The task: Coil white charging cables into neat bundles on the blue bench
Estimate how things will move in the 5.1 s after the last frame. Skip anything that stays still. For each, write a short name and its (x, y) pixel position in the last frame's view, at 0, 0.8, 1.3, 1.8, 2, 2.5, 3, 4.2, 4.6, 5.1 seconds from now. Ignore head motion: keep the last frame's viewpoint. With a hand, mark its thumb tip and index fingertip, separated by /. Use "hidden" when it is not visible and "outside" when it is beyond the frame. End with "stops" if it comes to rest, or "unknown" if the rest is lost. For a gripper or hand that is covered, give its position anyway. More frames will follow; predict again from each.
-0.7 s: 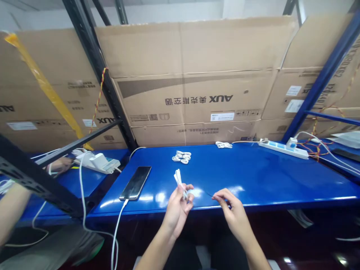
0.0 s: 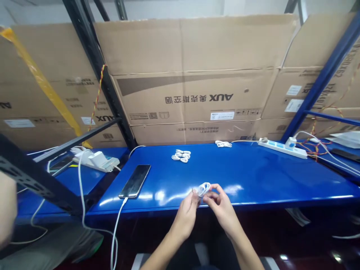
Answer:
white charging cable: (202, 191) (207, 210) (205, 200) (204, 202) (204, 204) (199, 203) (199, 200) (192, 194) (192, 197) (195, 195)
black twist tie: hidden hidden hidden hidden hidden (202, 204) (201, 201) (198, 197) (198, 197) hidden
left hand: (199, 191)/(207, 195) (203, 205)/(198, 221) (203, 199)/(207, 201) (208, 204)/(207, 194) (210, 208)/(208, 195) (205, 202)/(200, 200) (205, 202)/(201, 194) (200, 197)/(197, 192) (198, 195)/(199, 197) (201, 196)/(201, 193)
right hand: (203, 195)/(206, 191) (207, 204)/(196, 202) (205, 197)/(203, 207) (208, 196)/(206, 202) (207, 199)/(207, 205) (206, 199)/(206, 208) (206, 199)/(204, 201) (203, 202)/(198, 197) (201, 199)/(196, 195) (199, 200)/(197, 199)

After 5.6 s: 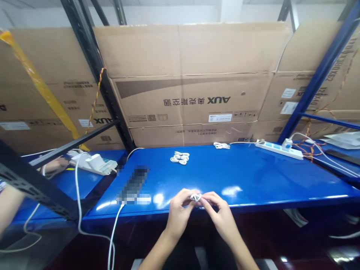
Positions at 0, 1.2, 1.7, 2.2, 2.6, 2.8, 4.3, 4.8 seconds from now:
white charging cable: (196, 198) (193, 195) (197, 203) (204, 207) (200, 228) (202, 230) (194, 180) (196, 183)
black twist tie: hidden hidden (198, 204) (205, 207) (202, 229) (203, 230) (195, 181) (196, 183)
left hand: (199, 199)/(200, 196) (199, 200)/(195, 191) (201, 204)/(200, 194) (205, 208)/(203, 199) (204, 230)/(198, 223) (205, 231)/(199, 225) (196, 177)/(192, 171) (199, 180)/(195, 173)
right hand: (201, 199)/(197, 200) (201, 196)/(195, 196) (203, 201)/(199, 203) (208, 204)/(203, 206) (212, 224)/(205, 230) (211, 227)/(205, 230) (198, 182)/(194, 185) (201, 181)/(195, 182)

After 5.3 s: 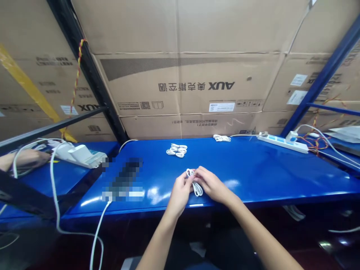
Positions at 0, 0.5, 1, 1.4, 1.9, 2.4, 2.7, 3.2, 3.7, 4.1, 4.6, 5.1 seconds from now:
left hand: (198, 174)/(198, 169) (199, 179)/(197, 168) (199, 175)/(197, 172) (199, 174)/(198, 175) (200, 177)/(200, 174) (199, 179)/(200, 178) (201, 181)/(200, 180) (202, 183)/(200, 183) (199, 180)/(195, 178) (196, 180)/(190, 174) (196, 180)/(189, 172) (196, 180)/(189, 170)
right hand: (195, 177)/(194, 182) (198, 176)/(195, 182) (197, 182)/(196, 183) (200, 179)/(199, 179) (199, 177)/(199, 178) (199, 179)/(197, 181) (199, 176)/(199, 178) (198, 176)/(199, 179) (198, 181)/(198, 182) (198, 181)/(198, 179) (199, 179)/(195, 181) (204, 181)/(194, 179)

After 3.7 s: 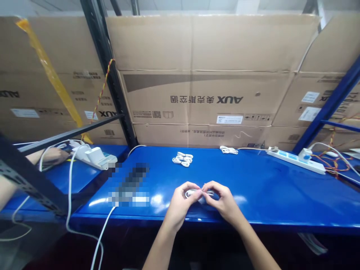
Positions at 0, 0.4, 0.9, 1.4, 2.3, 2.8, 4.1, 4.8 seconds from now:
left hand: (204, 192)/(201, 190) (202, 192)/(196, 185) (202, 192)/(194, 182) (202, 192)/(194, 180) (205, 193)/(200, 188) (201, 196)/(203, 194) (197, 201)/(201, 197) (197, 201)/(201, 199)
right hand: (204, 194)/(203, 194) (203, 193)/(203, 191) (205, 191)/(200, 193) (209, 193)/(199, 190) (208, 192)/(199, 189) (204, 194)/(198, 194) (202, 201)/(196, 197) (202, 199)/(198, 199)

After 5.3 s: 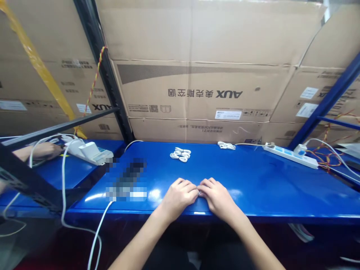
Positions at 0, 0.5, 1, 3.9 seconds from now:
white charging cable: (200, 193) (198, 193) (199, 194) (178, 173)
right hand: (201, 191)/(197, 193) (201, 193)/(199, 195) (201, 193)/(200, 196) (181, 171)/(177, 173)

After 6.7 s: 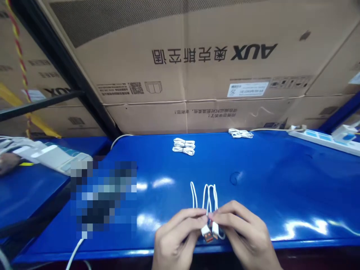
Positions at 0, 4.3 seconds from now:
white charging cable: (208, 213) (225, 220)
left hand: (199, 224)/(210, 227) (152, 193)/(147, 189)
right hand: (219, 218)/(206, 220) (278, 206)/(272, 198)

